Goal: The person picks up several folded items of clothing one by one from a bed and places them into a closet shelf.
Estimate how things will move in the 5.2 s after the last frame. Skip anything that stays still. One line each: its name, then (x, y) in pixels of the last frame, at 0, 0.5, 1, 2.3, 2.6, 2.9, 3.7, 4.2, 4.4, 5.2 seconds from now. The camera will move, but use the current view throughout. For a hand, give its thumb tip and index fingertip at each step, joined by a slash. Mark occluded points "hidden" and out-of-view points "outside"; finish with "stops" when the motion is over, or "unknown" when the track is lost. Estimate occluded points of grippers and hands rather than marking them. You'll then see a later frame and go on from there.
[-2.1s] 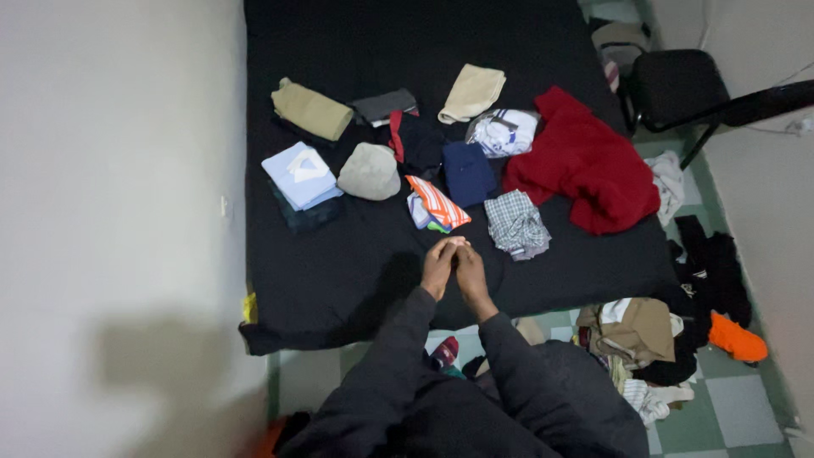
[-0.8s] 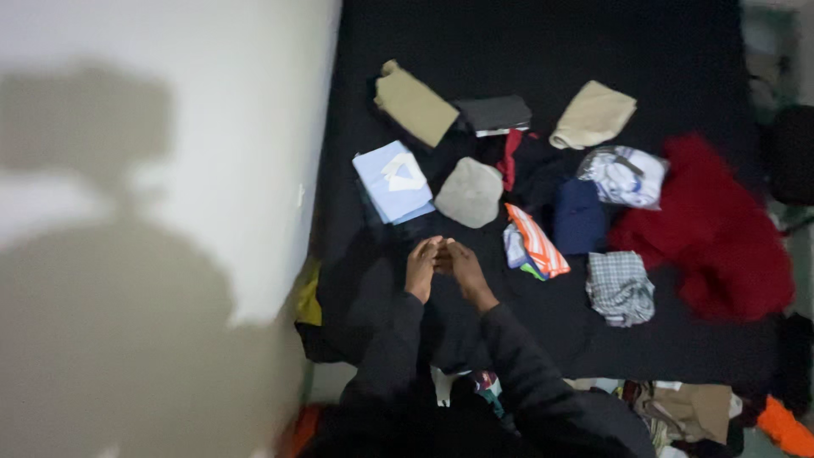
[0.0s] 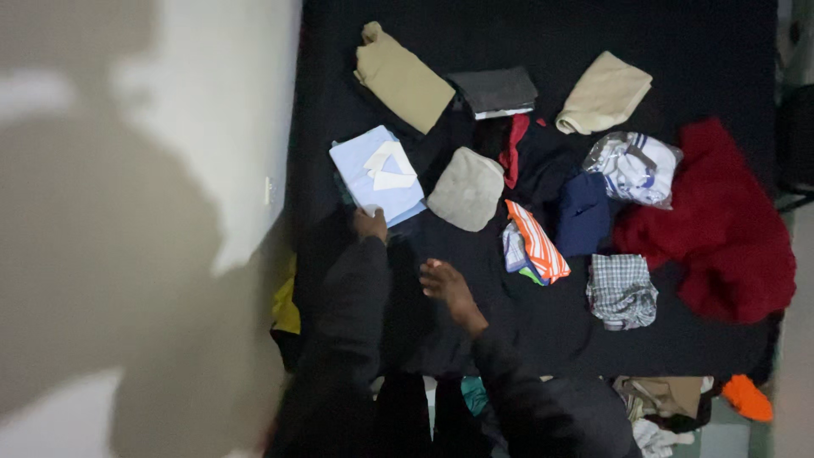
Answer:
pale blue folded shirt with white collar: (376, 173) (394, 183) (462, 274) (628, 376) (657, 424) outside outside outside outside outside
left hand: (380, 201)/(364, 200) (394, 203)/(392, 192) (450, 283)/(449, 273) (624, 384)/(629, 349) (658, 429)/(667, 402) outside outside outside outside outside
right hand: (437, 265)/(428, 260) (455, 259)/(441, 254) (473, 283)/(471, 267) (665, 441)/(658, 412) outside outside outside outside outside outside

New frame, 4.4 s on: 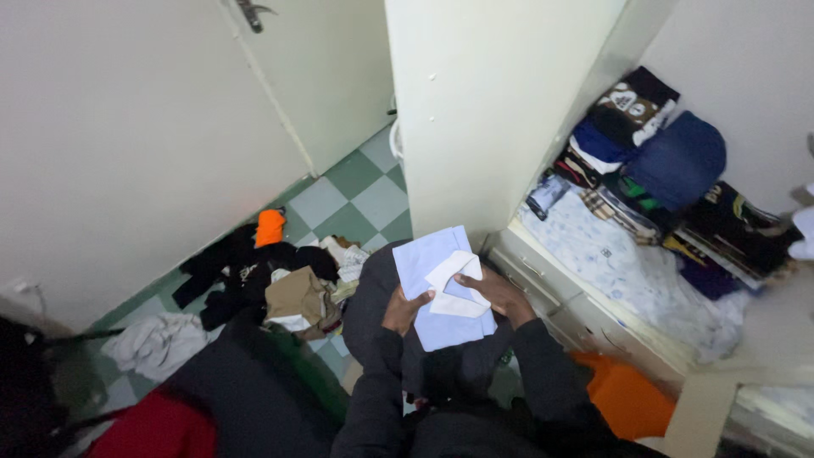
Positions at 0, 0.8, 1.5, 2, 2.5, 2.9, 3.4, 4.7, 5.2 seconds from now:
pale blue folded shirt with white collar: (444, 288) (507, 285) (518, 267) (608, 226) (651, 209) (734, 207) (756, 216) hidden hidden
left hand: (433, 294)/(429, 276) (497, 282)/(495, 261) (505, 261)/(501, 247) (591, 225)/(583, 216) (617, 221)/(613, 215) (648, 214)/(653, 214) (666, 219)/(673, 223) (433, 273)/(439, 265) (343, 406)/(345, 385)
right hand: (456, 277)/(456, 263) (521, 283)/(531, 265) (535, 273)/(541, 252) (626, 236)/(633, 214) (665, 219)/(665, 208) (726, 216)/(760, 214) (737, 228)/(755, 218) (439, 267)/(427, 274) (344, 394)/(348, 409)

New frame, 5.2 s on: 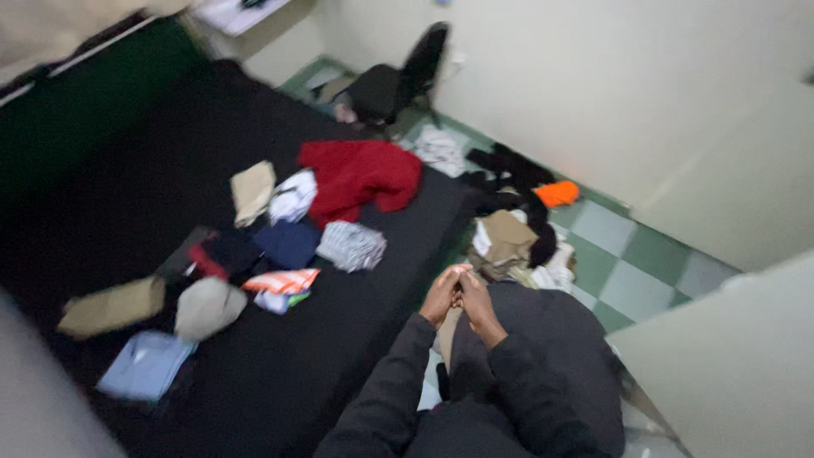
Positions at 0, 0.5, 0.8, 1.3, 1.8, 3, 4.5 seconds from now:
light blue folded shirt with blue collar: (145, 365) (145, 365) (145, 365) (145, 365) (145, 365) (135, 363) (168, 329)
left hand: (457, 270)/(471, 268) (367, 278)/(379, 272) (339, 270)/(348, 264) (278, 274)/(283, 266) (223, 321)/(231, 311) (143, 372)/(163, 377) (159, 360)/(157, 347)
right hand: (463, 270)/(452, 278) (373, 278)/(367, 288) (347, 273)/(342, 280) (287, 276)/(284, 284) (237, 318)/(238, 328) (161, 357)/(165, 360) (193, 321)/(191, 321)

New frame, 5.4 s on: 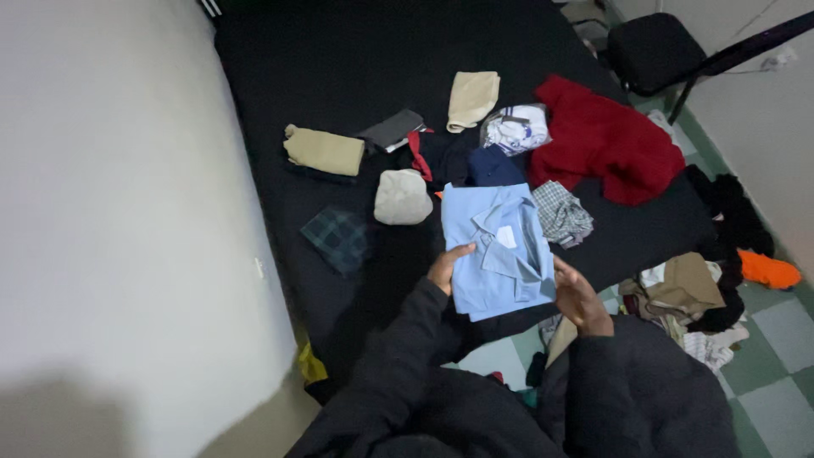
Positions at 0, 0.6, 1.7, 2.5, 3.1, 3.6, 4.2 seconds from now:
light blue folded shirt with blue collar: (497, 249) (546, 287) (492, 302) (481, 294) (562, 324) (641, 345) (733, 382)
left hand: (470, 247)/(480, 241) (518, 271)/(523, 264) (459, 283)/(464, 271) (462, 290)/(460, 267) (531, 302)/(535, 291) (607, 325)/(607, 317) (681, 350)/(679, 342)
right hand: (570, 272)/(539, 253) (563, 292)/(560, 264) (509, 310)/(508, 283) (500, 302)/(503, 279) (573, 331)/(575, 305) (645, 352)/(641, 331) (728, 395)/(726, 365)

